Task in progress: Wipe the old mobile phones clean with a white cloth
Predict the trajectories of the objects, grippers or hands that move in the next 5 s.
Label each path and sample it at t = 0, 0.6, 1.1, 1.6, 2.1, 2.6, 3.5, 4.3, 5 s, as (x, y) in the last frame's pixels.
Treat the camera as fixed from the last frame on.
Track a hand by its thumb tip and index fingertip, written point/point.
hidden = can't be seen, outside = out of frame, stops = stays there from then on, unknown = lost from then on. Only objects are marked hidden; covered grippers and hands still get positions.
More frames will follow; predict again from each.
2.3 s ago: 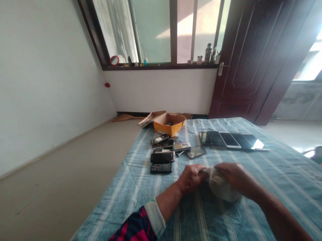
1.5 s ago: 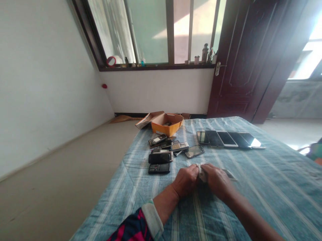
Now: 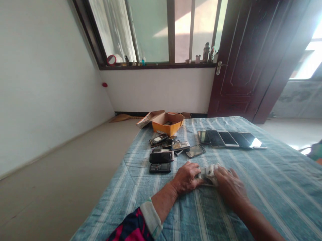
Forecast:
white cloth: (212, 175) (203, 178) (202, 186) (201, 182) (201, 184) (201, 183) (200, 182) (201, 179) (201, 179)
white smartphone: (207, 177) (224, 177) stops
left hand: (203, 183)/(201, 177) (200, 181)/(204, 171) (199, 182)/(204, 169) (198, 182)/(205, 168) (199, 181)/(204, 169) (199, 181)/(204, 168) (199, 181)/(203, 167) (200, 180)/(203, 169) (203, 181)/(203, 170)
right hand: (221, 177)/(213, 174) (208, 180)/(199, 174) (205, 179)/(194, 172) (204, 177)/(195, 172) (205, 177)/(195, 172) (205, 177)/(196, 174) (205, 177)/(196, 175) (205, 177)/(198, 175) (206, 177)/(200, 175)

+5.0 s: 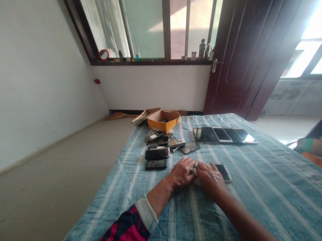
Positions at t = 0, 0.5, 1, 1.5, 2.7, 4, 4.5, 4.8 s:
white cloth: (196, 174) (195, 172) (207, 173) (197, 176) (197, 179) (197, 180) (196, 177) (196, 176)
white smartphone: (218, 172) (218, 172) (204, 171) (217, 171) (214, 172) stops
left hand: (197, 176)/(198, 165) (197, 175)/(197, 166) (199, 177)/(197, 167) (195, 176)/(198, 168) (193, 180)/(198, 167) stops
right hand: (201, 172)/(195, 171) (200, 173)/(195, 172) (212, 172)/(207, 173) (201, 176)/(195, 176) (201, 180)/(194, 183) (199, 180)/(194, 182) (197, 181)/(193, 184) (197, 181)/(194, 186)

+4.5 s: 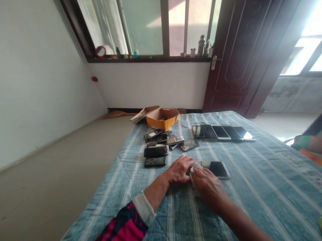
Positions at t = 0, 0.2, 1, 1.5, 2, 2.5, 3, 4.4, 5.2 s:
white cloth: (194, 175) (194, 173) (194, 176) (195, 178) (195, 176) (195, 173) (195, 175) (194, 173) (204, 176)
right hand: (195, 178)/(192, 181) (195, 178)/(192, 183) (196, 178)/(193, 182) (196, 177)/(193, 180) (198, 177)/(194, 180) (198, 177)/(194, 179) (198, 177)/(194, 178) (198, 174)/(194, 173) (211, 178)/(207, 180)

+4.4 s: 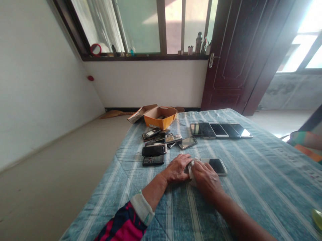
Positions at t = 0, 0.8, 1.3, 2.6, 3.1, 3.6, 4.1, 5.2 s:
white cloth: (192, 171) (202, 174) (196, 174) (205, 174) (210, 172) (196, 169) (202, 165) (198, 170)
white smartphone: (211, 166) (208, 165) (210, 166) (206, 166) (205, 166) (212, 166) (198, 163) (214, 162)
left hand: (191, 176)/(195, 162) (193, 180)/(195, 161) (192, 175)/(194, 161) (196, 174)/(194, 160) (195, 174)/(195, 161) (194, 171)/(195, 160) (195, 171)/(195, 159) (195, 168)/(199, 156)
right hand: (196, 171)/(192, 171) (208, 175)/(204, 177) (201, 177)/(198, 175) (211, 176)/(207, 175) (216, 174)/(213, 177) (200, 169)/(196, 167) (207, 164)/(205, 165) (198, 167)/(194, 166)

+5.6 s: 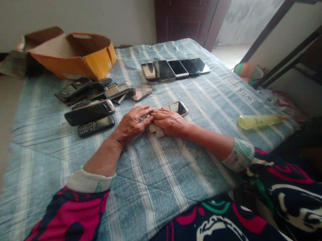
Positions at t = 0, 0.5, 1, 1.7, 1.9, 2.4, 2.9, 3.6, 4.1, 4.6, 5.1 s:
white cloth: (157, 129) (156, 128) (154, 128) (154, 125) (151, 124) (151, 125) (147, 120) (163, 113) (149, 120) (171, 109) (153, 119)
white smartphone: (172, 110) (171, 110) (171, 110) (170, 111) (170, 111) (169, 112) (170, 114) (165, 118) (168, 114) (165, 118) (168, 114)
left hand: (152, 118)/(154, 111) (150, 116)/(154, 116) (149, 116)/(149, 117) (143, 115)/(145, 116) (144, 114)/(143, 118) (145, 114)/(141, 123) (138, 117)/(141, 112) (153, 126)/(147, 112) (152, 127)/(150, 114) stops
right hand: (156, 124)/(153, 127) (157, 122)/(147, 122) (154, 128)/(150, 124) (155, 122)/(145, 121) (155, 123)/(144, 121) (152, 125)/(144, 126) (152, 126)/(145, 125) (167, 120)/(159, 116) (154, 128)/(145, 126) (176, 116)/(167, 110) (158, 127)/(150, 123)

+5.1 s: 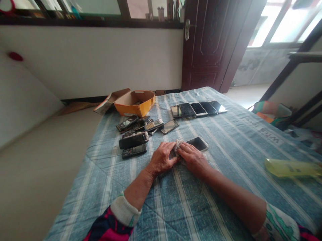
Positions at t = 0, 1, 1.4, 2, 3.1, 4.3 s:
white cloth: (178, 149) (179, 150) (175, 151) (173, 151) (175, 153) (196, 145)
white smartphone: (191, 145) (191, 145) (191, 146) (191, 146) (191, 148) (189, 152)
left hand: (178, 157)/(178, 144) (178, 158)/(178, 145) (176, 158)/(177, 145) (171, 157)/(175, 145) (171, 156)/(174, 146) (186, 167)/(180, 148)
right hand: (182, 157)/(176, 152) (184, 155)/(177, 150) (180, 159)/(172, 154) (176, 159)/(170, 158) (182, 160)/(173, 157) (198, 149)/(193, 143)

